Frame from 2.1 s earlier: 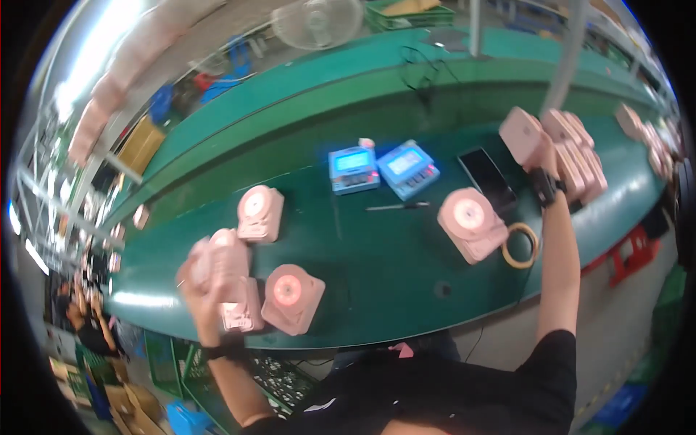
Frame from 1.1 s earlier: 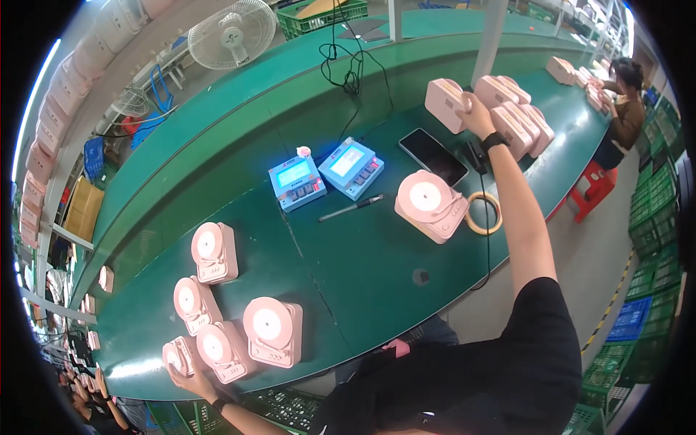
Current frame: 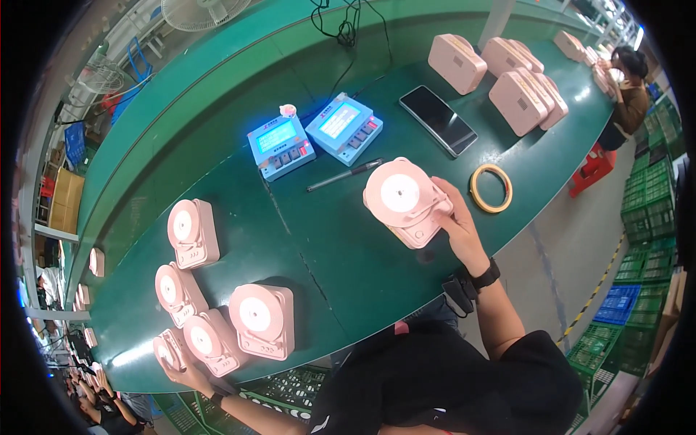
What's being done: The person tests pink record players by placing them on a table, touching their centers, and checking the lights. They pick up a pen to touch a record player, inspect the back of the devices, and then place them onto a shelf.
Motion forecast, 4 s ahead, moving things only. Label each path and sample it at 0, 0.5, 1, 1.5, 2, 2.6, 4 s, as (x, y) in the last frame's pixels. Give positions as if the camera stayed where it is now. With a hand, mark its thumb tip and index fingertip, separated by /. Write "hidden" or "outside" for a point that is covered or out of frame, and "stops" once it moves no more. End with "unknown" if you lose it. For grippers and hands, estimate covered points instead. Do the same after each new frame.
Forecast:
pink record player: (407, 202) (404, 203) (403, 201) (404, 203) (418, 191) (429, 186) (457, 76)
right hand: (435, 214)/(432, 182) (433, 221)/(425, 189) (414, 252)/(418, 239) (404, 250)/(414, 239) (426, 220)/(434, 218) (444, 205)/(450, 207) (480, 69)/(491, 56)

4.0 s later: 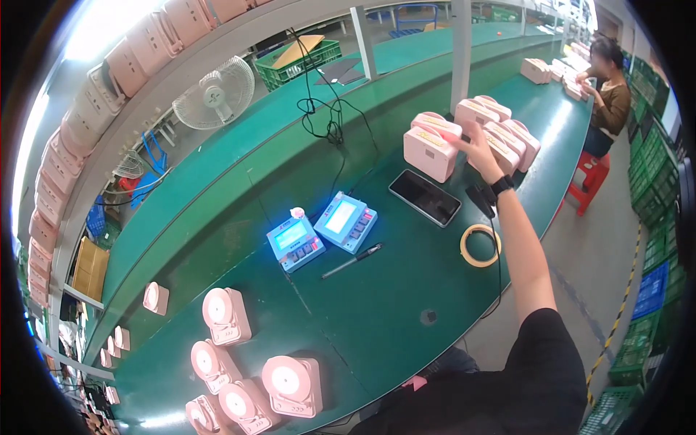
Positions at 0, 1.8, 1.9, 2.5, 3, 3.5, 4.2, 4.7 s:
pink record player: (430, 152) (276, 233) stops
pink record player: (293, 385) (289, 386) (290, 386) (345, 331) (374, 301) (377, 289) (405, 234) (405, 234)
pink record player: (248, 406) (248, 406) (248, 406) (268, 403) (321, 368) (324, 363) (330, 350) (379, 317)
pink record player: (215, 365) (215, 365) (215, 365) (215, 365) (215, 365) (215, 365) (254, 368) (321, 347)
pink record player: (207, 415) (202, 394) (204, 400) stops
left hand: (216, 415)/(195, 422) (215, 388)/(189, 378) (222, 386)/(194, 374) (274, 396)/(233, 380) (324, 360)/(268, 359) (355, 385)/(299, 355) (279, 386)/(248, 372) (343, 384)/(324, 358)
right hand: (448, 139)/(457, 121) (325, 409)/(278, 371) (317, 414)/(270, 377) (372, 364)/(331, 364) (409, 327)/(379, 334) (399, 325)/(380, 315) (367, 355)/(348, 352) (410, 301)/(401, 300)

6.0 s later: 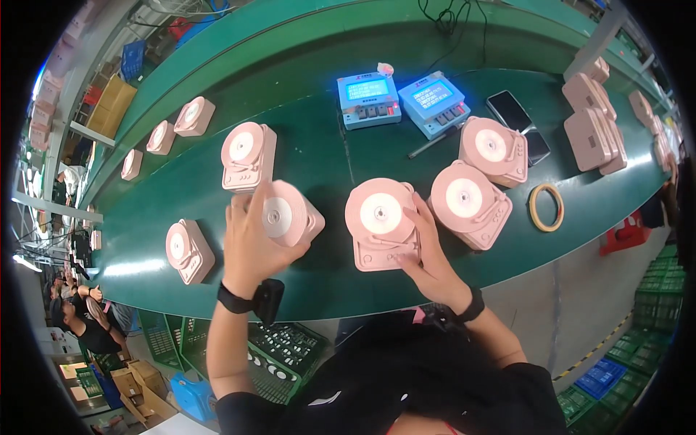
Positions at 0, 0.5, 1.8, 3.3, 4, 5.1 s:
pink record player: (383, 223) (398, 229) stops
pink record player: (288, 215) (302, 247) (301, 248) (308, 244) stops
pink record player: (194, 116) (194, 116) (194, 116) (291, 73) (213, 217) (250, 258)
left hand: (298, 243)/(263, 183) (290, 277)/(276, 238) (293, 277)/(274, 234) (269, 90)/(284, 53) (227, 244)/(178, 209) (249, 284)/(241, 263)
right hand: (400, 259)/(403, 212) (436, 266)/(424, 227) (500, 214)/(502, 184) (479, 251)/(481, 215) (479, 243)/(478, 218) unknown

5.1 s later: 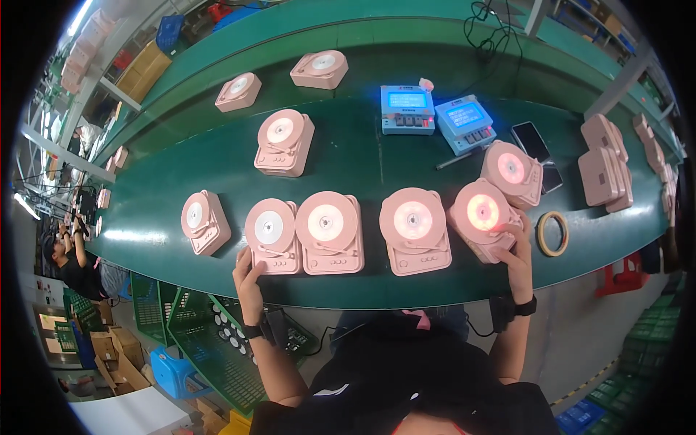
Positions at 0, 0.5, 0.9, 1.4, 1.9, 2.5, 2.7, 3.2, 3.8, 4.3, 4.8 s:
pink record player: hidden (486, 220) (486, 219) (563, 175) (562, 121) (566, 117) stops
pink record player: (415, 231) (415, 231) (415, 231) (415, 231) (415, 231) (415, 231) (440, 227) (437, 231) (442, 230) (454, 231) (453, 230)
pink record player: (273, 236) (272, 235) (272, 236) (289, 233) (320, 226) stops
pink record player: (319, 70) (319, 70) (319, 70) (319, 70) (319, 70) (412, 58) (418, 65) (280, 140) (264, 234) stops
left hand: (261, 264)/(257, 243) (259, 265)/(256, 244) (261, 265)/(257, 243) (272, 265)/(269, 248) (246, 195)/(240, 192) (405, 71)/(420, 51) (404, 68)/(426, 40) (261, 192)/(218, 133) (244, 261)/(234, 246) stops

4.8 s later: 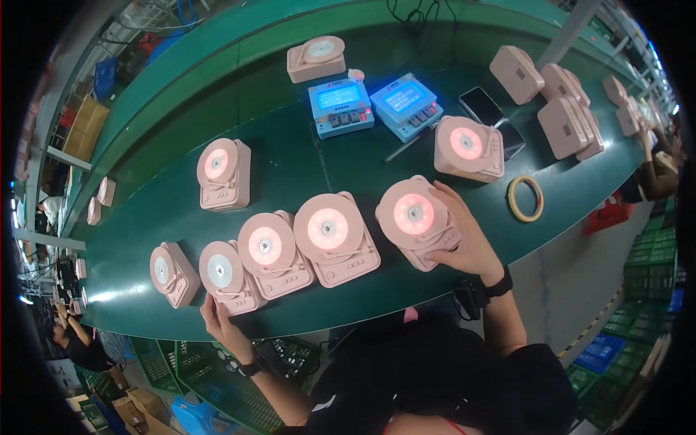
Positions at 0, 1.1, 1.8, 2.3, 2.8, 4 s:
pink record player: (419, 222) (408, 233) (410, 236) (410, 228) hidden (413, 220)
pink record player: (316, 59) (316, 59) (387, 50) (295, 94) (289, 162) (286, 164)
left hand: (217, 302)/(209, 288) (286, 35)/(280, 18) (362, 58)/(362, 31) (268, 129)/(235, 106) (289, 201)/(255, 174) (268, 199)/(255, 187)

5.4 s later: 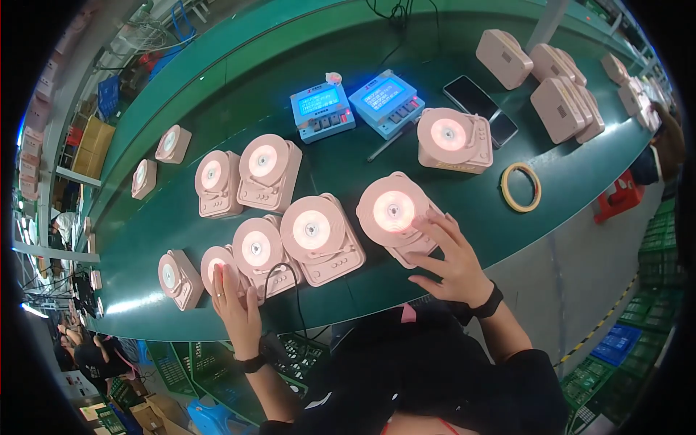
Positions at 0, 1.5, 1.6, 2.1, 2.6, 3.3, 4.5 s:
pink record player: (400, 219) (400, 219) (402, 218) (401, 217) (408, 227) (412, 225) (436, 210)
pink record player: (173, 144) (173, 144) (173, 144) (173, 144) (235, 104) (196, 130) (154, 157)
pink record player: (144, 178) (144, 178) (144, 178) (144, 178) (144, 178) (165, 168) (180, 216)
left hand: (245, 289)/(225, 267) (188, 299)/(191, 315) (169, 297)/(178, 316) (160, 232)/(157, 248) (216, 121)/(218, 98) (170, 185)/(150, 153) (159, 176)/(130, 152)
right hand: (417, 278)/(411, 262) (410, 271)/(412, 257) (409, 272)/(415, 258) (407, 269)/(414, 259) (413, 278)/(420, 269) (415, 276)/(423, 267) (462, 255)/(476, 243)

